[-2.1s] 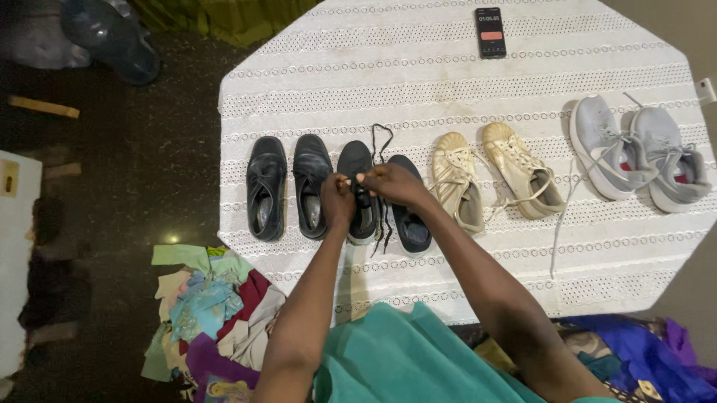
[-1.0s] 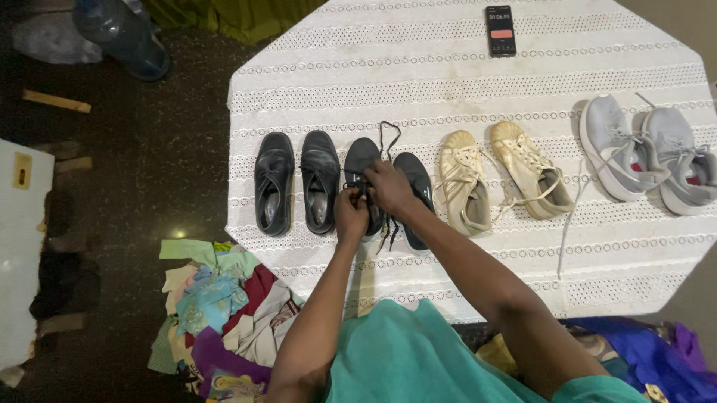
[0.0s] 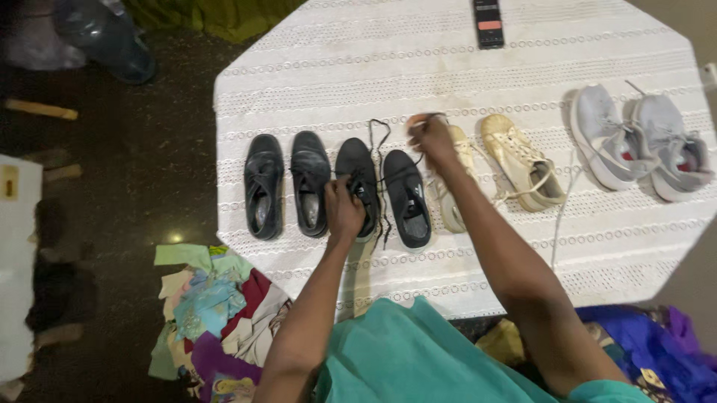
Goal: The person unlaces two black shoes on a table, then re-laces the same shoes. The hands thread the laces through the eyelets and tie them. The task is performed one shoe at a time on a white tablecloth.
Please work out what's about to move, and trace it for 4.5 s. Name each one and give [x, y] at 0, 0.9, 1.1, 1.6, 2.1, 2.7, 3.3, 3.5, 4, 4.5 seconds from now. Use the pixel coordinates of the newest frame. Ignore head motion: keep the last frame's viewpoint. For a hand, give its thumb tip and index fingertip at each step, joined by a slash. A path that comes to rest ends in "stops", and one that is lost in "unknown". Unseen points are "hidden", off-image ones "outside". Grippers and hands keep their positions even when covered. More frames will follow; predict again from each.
flat black shoelace: [399, 167] [356, 180] [360, 181] [344, 175] [334, 183] [357, 172] [379, 149] [388, 152] [362, 179] [365, 178]
left hand: [353, 198]/[346, 176] [350, 173]/[340, 163] [357, 184]/[359, 173] [322, 149]/[320, 146] [307, 184]/[306, 181] [363, 208]/[346, 182] [356, 213]/[355, 178] [360, 203]/[351, 178] [357, 181]/[354, 172] [358, 181]/[359, 171]
right hand: [412, 128]/[412, 121] [375, 194]/[378, 185] [375, 195]/[378, 186] [378, 193]/[383, 184] [370, 193]/[371, 172] [363, 169]/[363, 163] [395, 118]/[390, 124] [396, 131]/[398, 133] [369, 195]/[370, 173] [372, 193]/[373, 179]

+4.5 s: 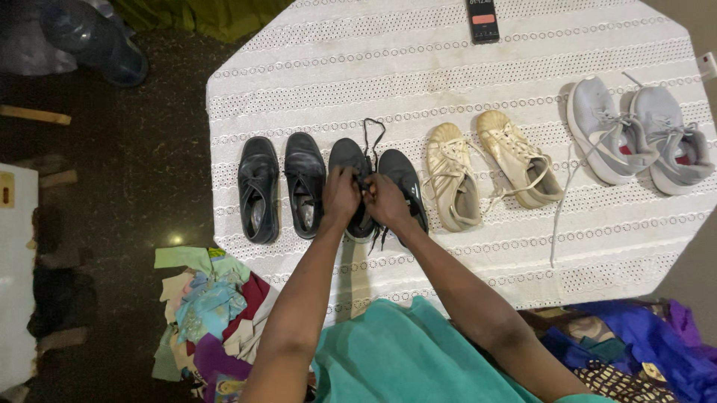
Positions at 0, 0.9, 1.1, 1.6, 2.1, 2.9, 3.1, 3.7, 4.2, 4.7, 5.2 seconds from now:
flat black shoelace: [360, 180] [356, 175] [345, 171] [343, 168] [333, 173] [352, 181] [351, 179] [368, 159] [364, 162] [366, 160] [361, 182]
left hand: [353, 183]/[354, 173] [350, 166]/[349, 162] [332, 152]/[333, 150] [342, 154]/[338, 145] [330, 183]/[330, 182] [347, 204]/[339, 192] [347, 205]/[340, 194] [346, 205]/[335, 190] [356, 167]/[355, 162] [359, 144]/[366, 144] [357, 185]/[355, 171]
right hand: [367, 195]/[368, 181] [372, 192]/[375, 183] [373, 191]/[375, 183] [360, 186]/[362, 172] [332, 172]/[321, 146] [354, 180]/[354, 172] [355, 187]/[349, 168] [382, 138]/[382, 138] [374, 151]/[372, 152] [370, 170]/[374, 161] [371, 186]/[371, 175]

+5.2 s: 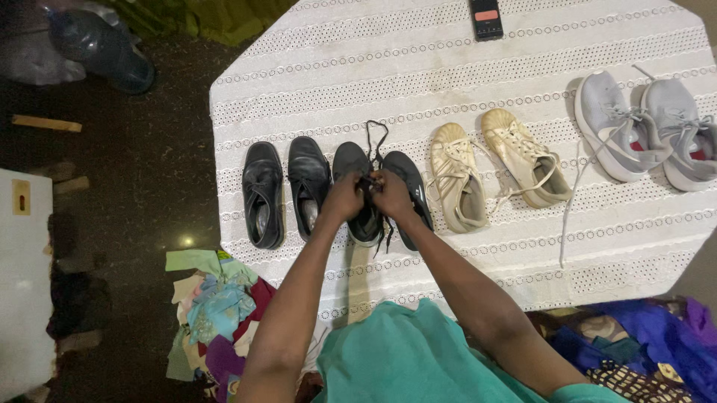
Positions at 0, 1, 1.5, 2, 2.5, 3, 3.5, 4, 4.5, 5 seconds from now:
flat black shoelace: [364, 182] [347, 174] [353, 170] [344, 176] [349, 166] [338, 199] [359, 175] [367, 167] [365, 164] [358, 159]
left hand: [360, 185]/[358, 171] [337, 166]/[336, 168] [357, 183]/[355, 177] [331, 165]/[335, 162] [342, 172]/[348, 174] [344, 218]/[333, 214] [359, 205]/[344, 188] [357, 170]/[354, 167] [363, 149]/[364, 148] [353, 151]/[357, 146]
right hand: [374, 186]/[374, 175] [367, 180]/[372, 164] [352, 166]/[353, 157] [359, 181]/[360, 178] [357, 148]/[349, 142] [367, 186]/[354, 162] [364, 163]/[364, 160] [372, 162]/[376, 156] [366, 173]/[366, 173] [363, 174]/[356, 164]

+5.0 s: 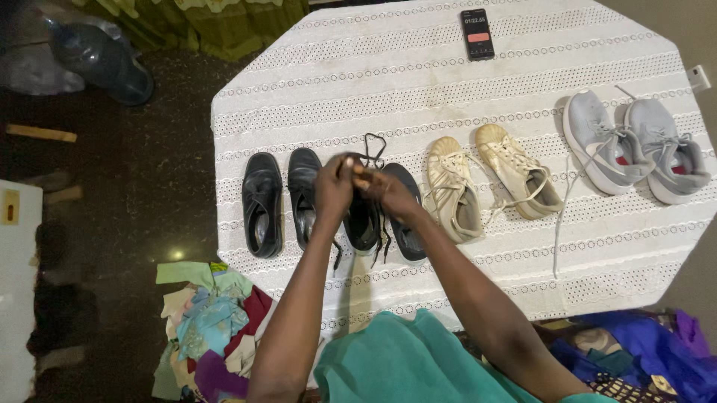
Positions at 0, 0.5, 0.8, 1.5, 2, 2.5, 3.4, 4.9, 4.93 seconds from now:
flat black shoelace: [356, 169] [380, 201] [374, 213] [375, 216] [365, 198] [356, 186] [351, 181] [352, 194] [352, 195]
left hand: [351, 161]/[356, 156] [384, 228]/[386, 225] [351, 191]/[352, 185] [354, 182]/[349, 183] [347, 178]/[344, 182] [351, 183]/[351, 182] [337, 172]/[344, 169] [348, 186]/[345, 187] [349, 187]/[345, 187]
right hand: [361, 184]/[354, 174] [387, 173]/[386, 169] [371, 203]/[366, 178] [375, 194]/[377, 186] [356, 180]/[356, 176] [348, 178]/[352, 178] [357, 185]/[356, 176] [361, 197]/[356, 172] [360, 196]/[353, 172]

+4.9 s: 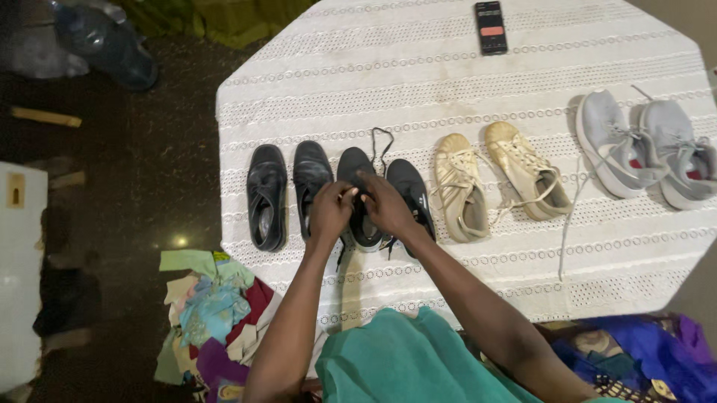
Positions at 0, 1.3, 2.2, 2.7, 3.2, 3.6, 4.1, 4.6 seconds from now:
flat black shoelace: [357, 198] [369, 332] outside [322, 245] [337, 192] [344, 181] [343, 194] [328, 198]
left hand: [354, 190]/[350, 189] [368, 239]/[378, 240] [356, 298]/[368, 283] [341, 215]/[343, 204] [349, 190]/[351, 193] [353, 187]/[355, 185] [348, 195]/[347, 189] [337, 183]/[334, 174]
right hand: [365, 199]/[359, 174] [377, 227]/[369, 222] [350, 295]/[342, 280] [328, 190]/[330, 200] [375, 192]/[379, 173] [420, 208]/[433, 187] [432, 202]/[433, 188] [367, 221]/[368, 200]

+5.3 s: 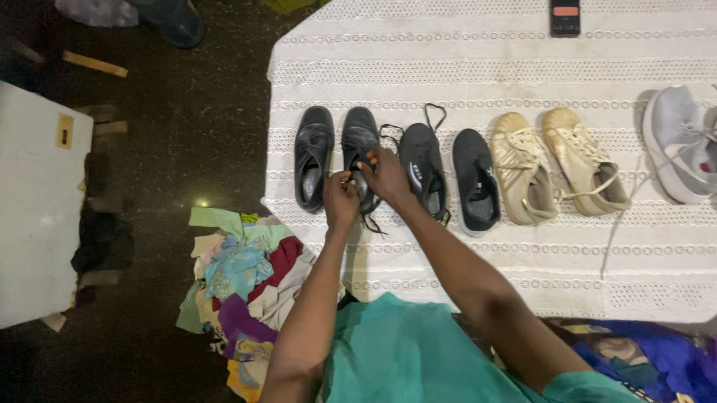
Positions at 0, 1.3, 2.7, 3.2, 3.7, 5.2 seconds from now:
thin black shoelace: [355, 168] [360, 153] [368, 138] [361, 132] [373, 116] [371, 135]
left hand: [352, 182]/[347, 174] [355, 142]/[353, 144] [358, 118]/[357, 116] [343, 119]/[344, 122] [354, 125]/[353, 125] [362, 148]/[360, 144]
right hand: [363, 168]/[371, 157] [368, 165]/[373, 158] [384, 146]/[384, 149] [388, 121]/[383, 126] [405, 70]/[397, 72] [376, 147]/[375, 148]

